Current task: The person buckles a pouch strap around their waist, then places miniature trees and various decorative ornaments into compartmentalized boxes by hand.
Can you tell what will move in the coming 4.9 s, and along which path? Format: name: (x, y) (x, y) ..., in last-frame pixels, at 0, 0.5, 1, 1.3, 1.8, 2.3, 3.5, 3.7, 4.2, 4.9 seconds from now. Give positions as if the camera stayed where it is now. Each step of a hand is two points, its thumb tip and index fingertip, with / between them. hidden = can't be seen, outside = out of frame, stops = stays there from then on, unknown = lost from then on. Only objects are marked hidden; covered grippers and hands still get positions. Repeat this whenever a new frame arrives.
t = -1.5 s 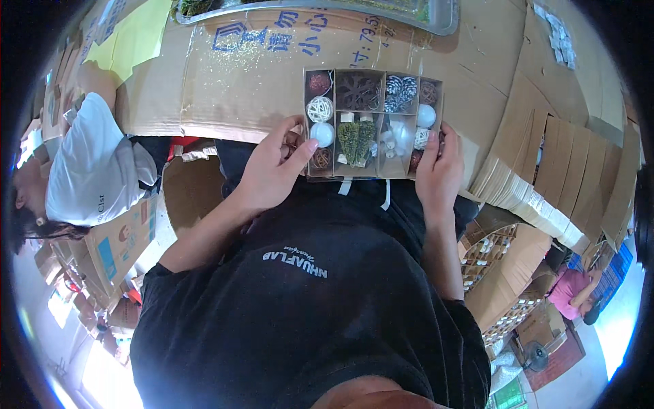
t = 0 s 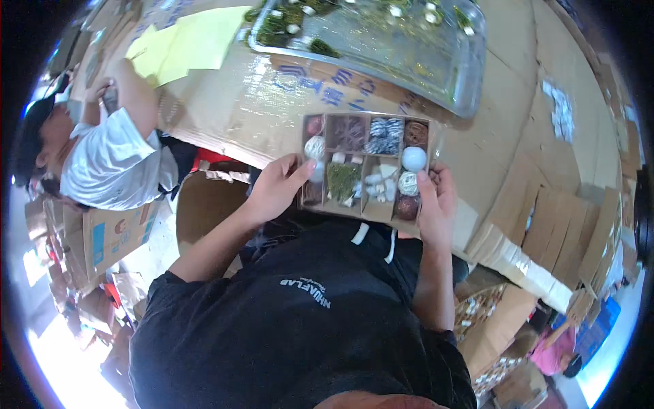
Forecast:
compartmented cardboard ornament box: (368, 167) (241, 68) (215, 24) stops
clear plastic lid: (368, 167) (238, 67) (212, 22) stops
compartmented cardboard ornament box: (603, 240) (603, 240) (594, 239) (582, 225) (427, 178) (424, 164) stops
bunch of miniature green trees: hidden hidden hidden hidden hidden (363, 1) (465, 102) (447, 164) (427, 166) (412, 168)
left hand: (312, 162)/(310, 168) (186, 96)/(206, 79) (196, 36)/(211, 34) (260, 66)/(242, 39) (301, 135)/(305, 114) (309, 138)/(312, 117) (467, 123)/(455, 71) (453, 161)/(456, 158) (422, 166)/(442, 135) (397, 209)/(417, 180)
right hand: (420, 170)/(423, 161) (431, 152)/(432, 139) (582, 292)/(594, 275) (551, 290)/(561, 278) (420, 217)/(432, 200) (343, 17)/(360, 10) (498, 65)/(484, 69) (503, 149)/(503, 143) (443, 167)/(441, 162) (421, 164)/(421, 162)

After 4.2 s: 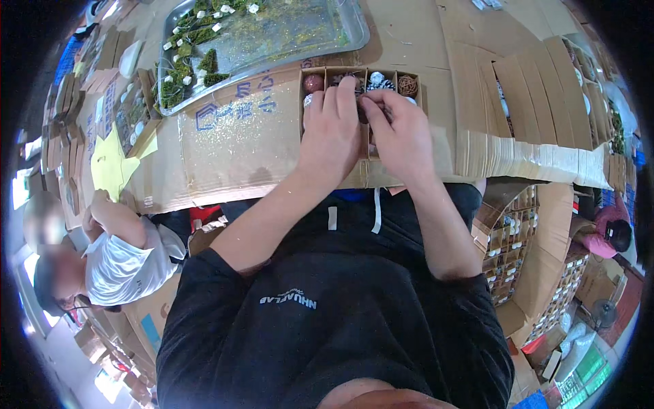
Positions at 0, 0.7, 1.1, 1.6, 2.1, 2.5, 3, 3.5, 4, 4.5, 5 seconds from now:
bunch of miniature green trees: (345, 115) (354, 126) (348, 135) (348, 135) (348, 135) (348, 135) (348, 135) (348, 135) (348, 135) hidden hidden
bunch of miniature green trees: hidden hidden hidden hidden hidden hidden (191, 6) (336, 112) (343, 116) (346, 131) (350, 130)
left hand: (354, 118)/(348, 79) (362, 171)/(362, 134) (213, 65)/(201, 68) (170, 18)/(178, 17) outside outside outside (311, 81)/(309, 73) (363, 134)/(357, 85) (354, 114)/(352, 117) (357, 152)/(395, 118)
right hand: (367, 106)/(366, 104) (362, 117)/(363, 115) (359, 111)/(361, 104) (455, 119)/(452, 116) (444, 119)/(445, 117) (440, 120)/(441, 118) (445, 119)/(446, 115) (337, 87)/(335, 68) (364, 90)/(363, 86) (364, 161)/(362, 150) (358, 154)/(352, 173)

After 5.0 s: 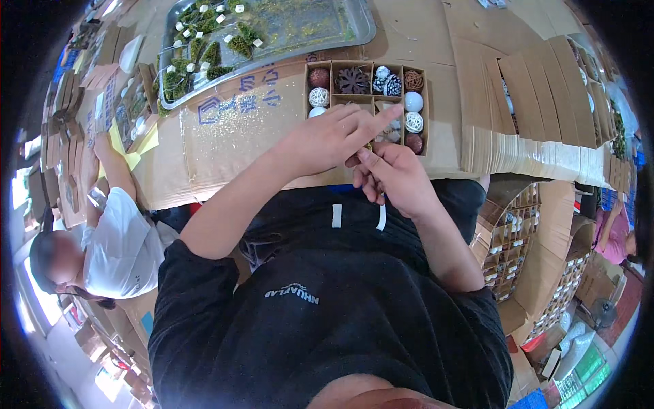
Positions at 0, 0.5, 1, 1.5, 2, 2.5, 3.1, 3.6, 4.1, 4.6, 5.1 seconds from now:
bunch of miniature green trees: (354, 122) (358, 122) (347, 108) (359, 121) stops
small white packet: hidden hidden hidden hidden (484, 9) (419, 34) hidden hidden hidden hidden hidden
clear plastic lid: hidden hidden hidden hidden hidden hidden hidden hidden (611, 89) hidden (410, 96)
left hand: (360, 145)/(399, 111) (340, 149)/(378, 106) (343, 170)/(372, 121) (352, 172)/(370, 122) (366, 155)/(373, 125) (354, 154)/(365, 117) (356, 153)/(366, 112) (348, 157)/(358, 123) (355, 155)/(363, 119) (367, 150)/(378, 108) (335, 106)/(323, 65)
right hand: (362, 147)/(356, 167) (361, 136)/(351, 149) (361, 139)/(351, 157) outside (467, 0)/(472, 2) (418, 26)/(423, 25) (376, 121)/(379, 119) unknown

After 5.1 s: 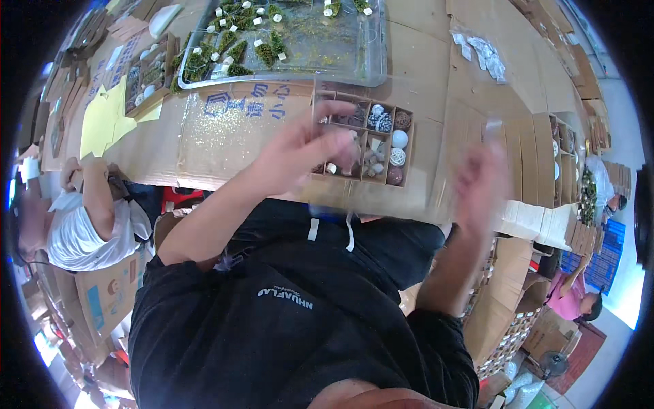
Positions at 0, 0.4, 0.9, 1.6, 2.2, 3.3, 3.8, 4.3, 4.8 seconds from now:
compartmented cardboard ornament box: (363, 141) (363, 141) (360, 162) (234, 98) (136, 70) (154, 67) stops
bunch of miniature green trees: (342, 158) (342, 158) (349, 165) (211, 123) hidden hidden hidden hidden hidden
clear plastic lid: (404, 143) (361, 139) (361, 160) (233, 96) (133, 68) (152, 65) stops
compartmented cardboard ornament box: (560, 161) (560, 161) (560, 161) (560, 161) (560, 161) (476, 128) (458, 152) (353, 152) (347, 157)
compartmented cardboard ornament box: hidden hidden hidden hidden hidden (552, 165) (570, 142) (550, 162) (550, 162)
white-tipped pine cone: hidden hidden hidden hidden hidden (502, 98) (475, 136) (373, 130) (370, 133)
brown wooden snowflake ornaments: hidden hidden hidden hidden hidden (468, 85) (447, 124) (339, 128) (337, 132)
left hand: (342, 134)/(340, 97) (317, 124)/(303, 118) (315, 175)/(300, 154) (172, 111)/(188, 115) (129, 99)/(140, 110) (424, 158)/(428, 153) (406, 135)/(398, 129) (292, 159)/(285, 159) (273, 168)/(270, 161)
right hand: (494, 151)/(488, 141) (414, 132)/(417, 128) (405, 166)/(412, 163) (344, 135)/(339, 132) (539, 246)/(551, 234) (462, 182)/(461, 165) (547, 196)/(550, 180) (506, 178)/(515, 165) (339, 84)/(347, 80)

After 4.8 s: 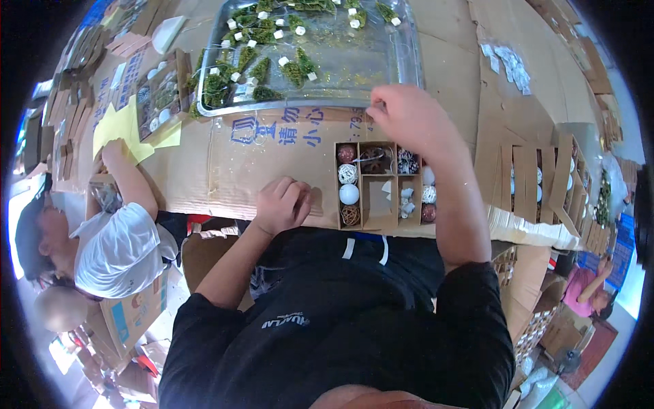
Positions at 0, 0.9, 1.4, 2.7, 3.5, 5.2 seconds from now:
white-tipped pine cone: (408, 162) (401, 150) (403, 149) (387, 156) (380, 155) (388, 157)
brown wooden snowflake ornaments: (375, 161) (373, 157) (374, 158) (362, 177) stops
right hand: (375, 110)/(382, 104) (402, 164)/(402, 160) (396, 171)/(398, 159) (390, 172)/(390, 170) (386, 171)/(384, 168) (385, 161)/(392, 149)

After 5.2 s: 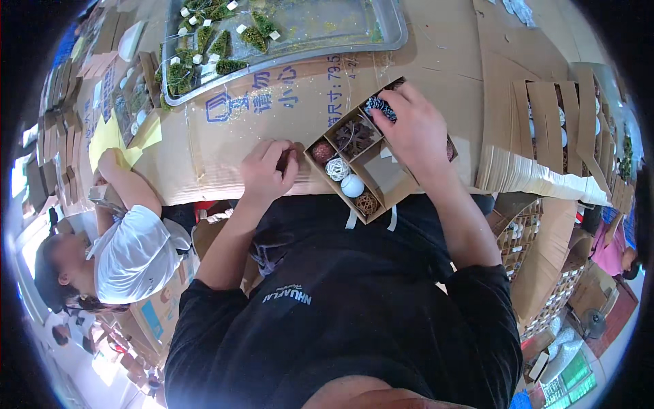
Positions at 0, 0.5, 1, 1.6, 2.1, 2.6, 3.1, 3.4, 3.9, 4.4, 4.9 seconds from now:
white-tipped pine cone: (380, 107) (383, 126) (380, 123) (380, 116) hidden hidden hidden hidden (383, 107) hidden hidden
brown wooden snowflake ornaments: (354, 137) (357, 148) (358, 150) (355, 139) (353, 137) (350, 134) (356, 152) (361, 148) (351, 143) (355, 146) (359, 147)
left hand: (291, 153)/(289, 147) (291, 153)/(289, 148) (292, 151)/(288, 147) (297, 158)/(295, 149) (333, 165)/(328, 151) (352, 141)/(344, 117) (356, 157)/(356, 141) (353, 160)/(356, 139) (342, 152)/(345, 135) (342, 149)/(350, 135) (337, 158)/(344, 144)
right hand: (378, 111)/(384, 97) (386, 129)/(380, 115) (386, 153)/(380, 130) (382, 137)/(383, 115) (353, 145)/(352, 138) (368, 124)/(368, 116) (380, 111)/(375, 108) (374, 117)/(372, 113) (363, 131)/(359, 129) (366, 133)/(363, 123) (364, 139)/(374, 108)

